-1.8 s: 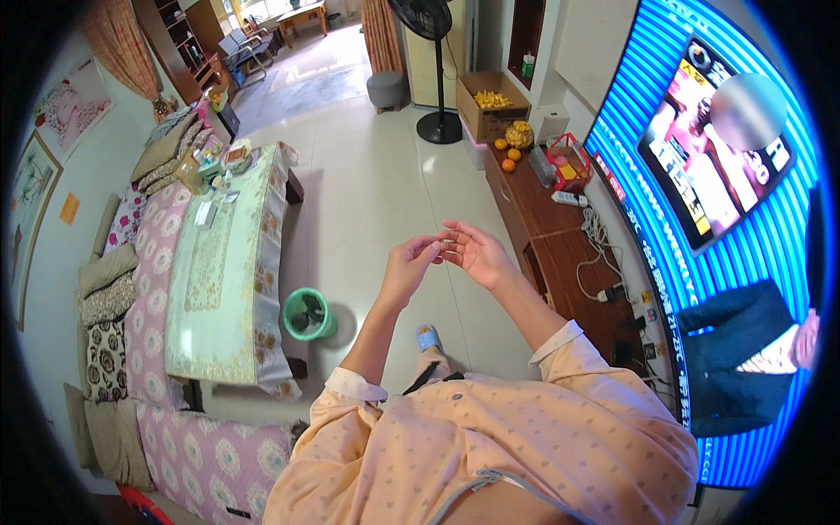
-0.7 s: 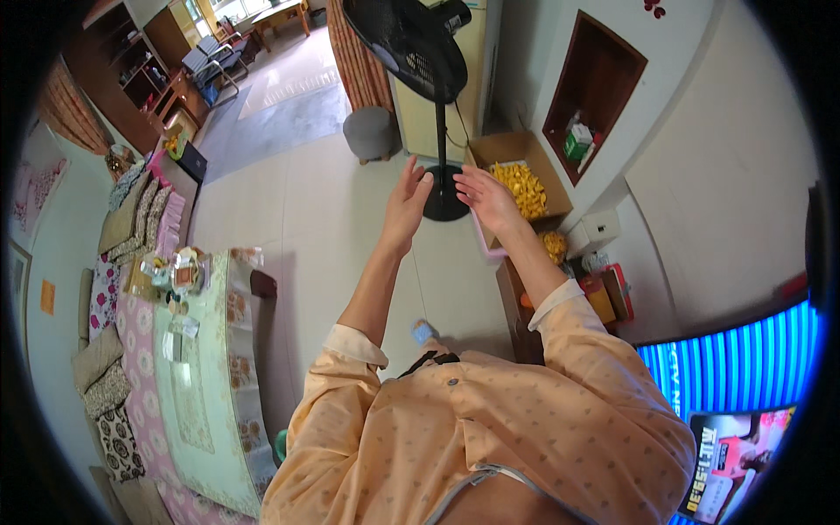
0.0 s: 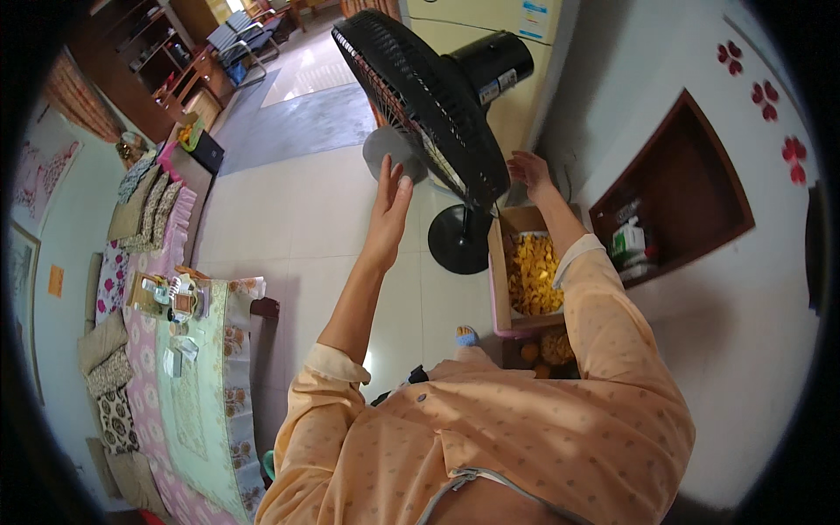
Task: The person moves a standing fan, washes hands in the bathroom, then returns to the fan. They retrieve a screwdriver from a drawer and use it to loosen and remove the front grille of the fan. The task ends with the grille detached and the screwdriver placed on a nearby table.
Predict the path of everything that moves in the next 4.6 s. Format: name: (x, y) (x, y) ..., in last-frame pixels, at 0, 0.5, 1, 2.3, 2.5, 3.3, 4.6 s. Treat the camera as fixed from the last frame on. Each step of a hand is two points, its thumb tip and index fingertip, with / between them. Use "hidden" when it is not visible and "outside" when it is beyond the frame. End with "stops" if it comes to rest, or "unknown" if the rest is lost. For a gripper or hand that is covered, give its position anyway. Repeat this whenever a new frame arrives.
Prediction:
black standing fan: (436, 115) (435, 129) (414, 146) (279, 211) (273, 219) (296, 212) (202, 338)
left hand: (407, 178)/(386, 158) (380, 152)/(377, 147) (352, 173)/(370, 170) (193, 277)/(200, 254) (194, 287)/(204, 263) (215, 318)/(206, 293) (237, 472)/(223, 456)
right hand: (515, 156)/(511, 151) (476, 158)/(474, 144) (465, 161)/(462, 153) (342, 204)/(341, 204) (337, 208)/(336, 209) (376, 271)/(370, 264) (227, 451)/(224, 446)

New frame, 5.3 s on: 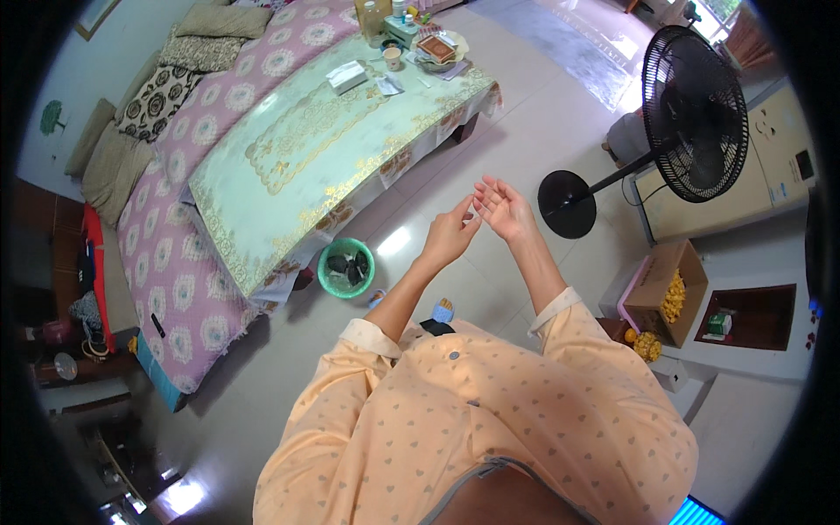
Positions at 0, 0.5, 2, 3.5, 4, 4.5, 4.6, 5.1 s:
black standing fan: (688, 121) (688, 121) (675, 113) (689, 115) (690, 106) (695, 86) (696, 83) (702, 89)
left hand: (478, 219)/(471, 193) (516, 180)/(514, 158) (748, 86)/(748, 79) (725, 61)/(722, 54) (701, 33)/(703, 30) (681, 36)/(686, 31) (681, 40)/(686, 31) (679, 43)/(680, 28)
right hand: (499, 181)/(485, 178) (552, 163)/(539, 158) (702, 131)/(695, 131) (725, 120)/(726, 109) (735, 130)/(737, 125) (750, 132)/(748, 130) (745, 132)/(746, 131) (723, 136)/(740, 138)

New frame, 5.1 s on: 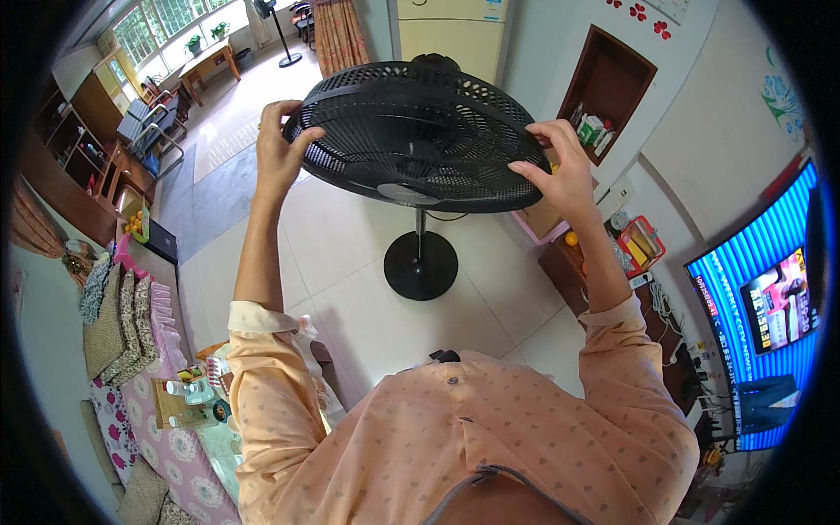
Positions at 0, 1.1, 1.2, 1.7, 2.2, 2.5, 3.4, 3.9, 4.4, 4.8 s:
black standing fan: (420, 142) (420, 165) (413, 164) (388, 153) (366, 149) (353, 152) (354, 153) (367, 151) (388, 143) (393, 141)
left hand: (325, 129)/(298, 104) (332, 177)/(293, 165) (321, 178)/(286, 168) (287, 135)/(288, 123) (306, 133)/(307, 125) (305, 135)/(305, 126) (309, 131)/(308, 121) (308, 128)/(305, 120) (306, 122)/(301, 119) (303, 119)/(302, 97)
right hand: (515, 165)/(532, 130) (533, 184)/(548, 148) (532, 181)/(551, 144) (497, 148)/(522, 116) (462, 134)/(489, 100) (434, 135)/(453, 98) (431, 142)/(426, 102) (452, 158)/(438, 122) (491, 180)/(512, 151) (512, 166)/(533, 141)

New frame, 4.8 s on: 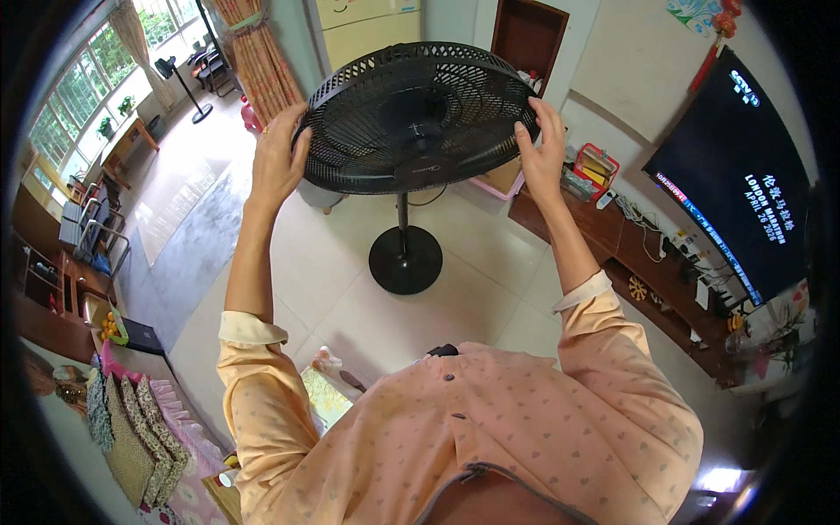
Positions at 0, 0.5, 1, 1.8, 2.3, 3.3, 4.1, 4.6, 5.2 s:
black standing fan: (417, 126) (436, 127) (442, 144) (439, 147) (405, 133) (377, 124) (374, 119) (377, 119) (382, 122)
left hand: (311, 127)/(305, 105) (381, 111)/(357, 70) (368, 134)/(314, 96) (376, 141)/(318, 97) (314, 119)/(309, 107) (333, 109)/(329, 99) (346, 105)/(333, 94) (351, 101)/(338, 97) (353, 100)/(341, 96)
right hand: (520, 123)/(532, 99) (523, 119)/(529, 99) (522, 130)/(529, 104) (514, 124)/(532, 106) (524, 118)/(539, 104) (387, 127)/(383, 96) (379, 113)/(385, 102) (383, 103)/(390, 104) (387, 107)/(392, 106)

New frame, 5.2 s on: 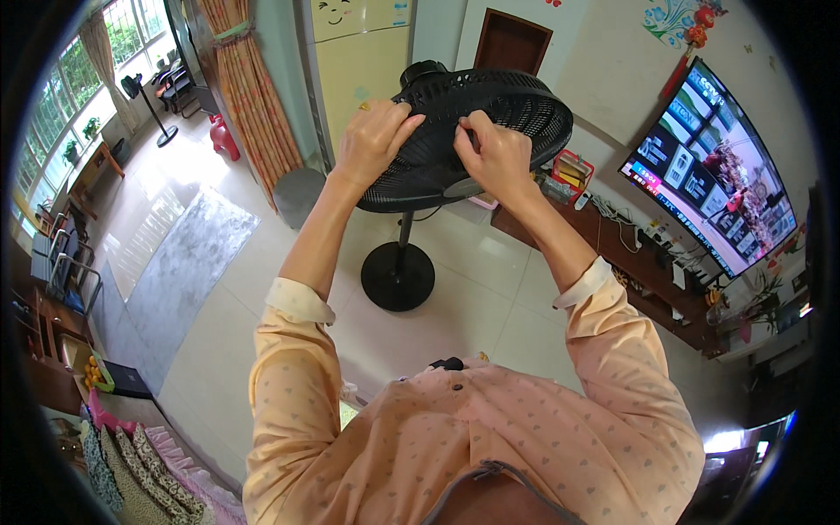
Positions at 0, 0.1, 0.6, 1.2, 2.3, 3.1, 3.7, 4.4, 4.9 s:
black standing fan: (453, 144) (452, 144) (451, 142) (450, 147) (448, 127) (452, 130) (455, 132) (451, 125) (449, 125)
left hand: (419, 119)/(406, 113) (416, 118)/(403, 112) (413, 117)/(400, 110) (416, 121)/(401, 113) (415, 102)/(403, 93) (435, 91)/(420, 79) (443, 93)/(428, 88) (438, 87)/(422, 81) (438, 85)/(420, 77)
right hand: (459, 130)/(465, 129) (461, 138)/(459, 124) (478, 139)/(474, 116) (476, 140)/(470, 108) (467, 115)/(467, 98) (483, 128)/(468, 103) (447, 146)/(471, 95) (445, 116)/(458, 89) (457, 130)/(460, 89)

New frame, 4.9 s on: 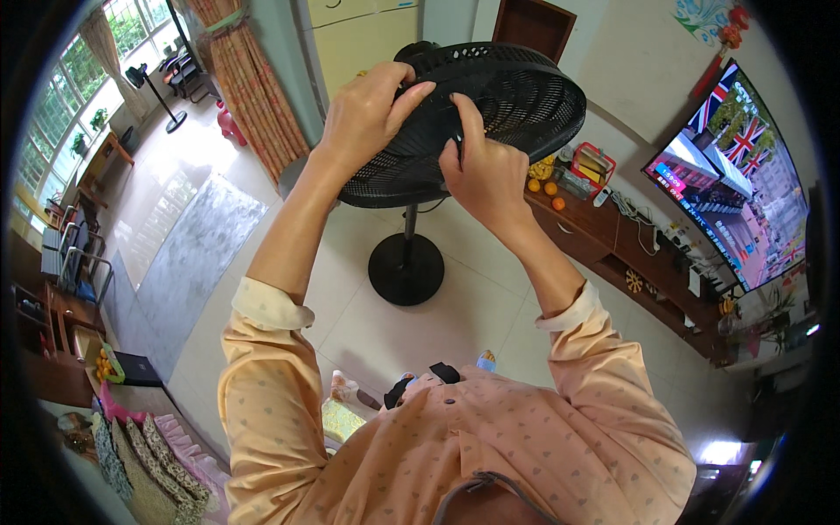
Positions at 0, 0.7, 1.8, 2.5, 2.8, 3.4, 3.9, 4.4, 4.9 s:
black standing fan: (451, 129) (450, 129) (460, 152) (446, 176) (446, 176) (446, 176) hidden hidden hidden
left hand: (429, 90)/(407, 79) (424, 92)/(403, 80) (367, 138)/(353, 119) (315, 214)/(320, 206) (290, 202)/(296, 197) (172, 231)/(171, 222) (126, 234)/(124, 230) (88, 256)/(88, 252) (77, 256)/(78, 254)
right hand: (454, 144)/(458, 94) (448, 151)/(455, 95) (450, 210)/(448, 166) (370, 281)/(355, 272) (294, 251)/(289, 246) (179, 225)/(171, 229) (127, 230)/(125, 236) (89, 252)/(89, 256) (80, 255)/(80, 259)

